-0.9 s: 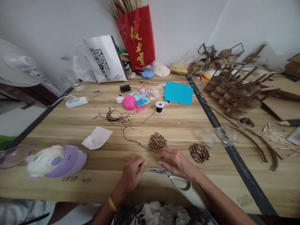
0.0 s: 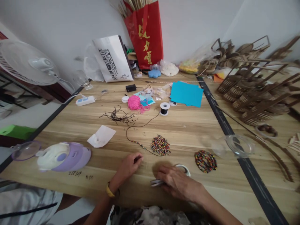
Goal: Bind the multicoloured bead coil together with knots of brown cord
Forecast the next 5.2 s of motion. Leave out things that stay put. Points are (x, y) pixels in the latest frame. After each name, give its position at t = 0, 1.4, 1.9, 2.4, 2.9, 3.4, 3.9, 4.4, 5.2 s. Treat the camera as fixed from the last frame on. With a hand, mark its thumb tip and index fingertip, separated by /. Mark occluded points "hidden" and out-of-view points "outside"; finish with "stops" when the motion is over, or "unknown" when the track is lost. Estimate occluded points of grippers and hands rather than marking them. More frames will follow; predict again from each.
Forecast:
left hand: (143, 158)/(142, 162) (157, 164)/(157, 165) (157, 163)/(157, 164) (157, 162)/(157, 164) (157, 163)/(154, 166) (154, 158)/(153, 160) (153, 155)/(154, 157) (153, 155)/(154, 157) (160, 167)/(162, 169)

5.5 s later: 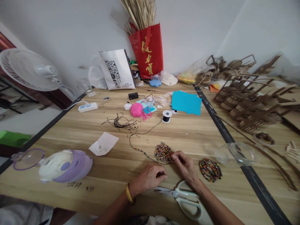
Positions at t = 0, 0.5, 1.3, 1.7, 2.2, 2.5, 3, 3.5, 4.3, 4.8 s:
right hand: (173, 156)/(173, 160) (179, 154)/(176, 150) (178, 151)/(176, 148) (178, 151)/(176, 149) unknown

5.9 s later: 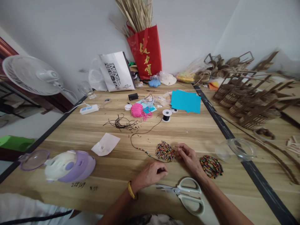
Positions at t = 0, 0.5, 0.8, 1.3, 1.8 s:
left hand: (167, 175)/(168, 176) (166, 175)/(166, 178) (163, 166)/(165, 164) (161, 162)/(164, 160) (156, 160)/(157, 162)
right hand: (178, 149)/(176, 148) (187, 150)/(189, 140) (199, 160)/(196, 160) (179, 157)/(174, 152) (177, 162)/(176, 156)

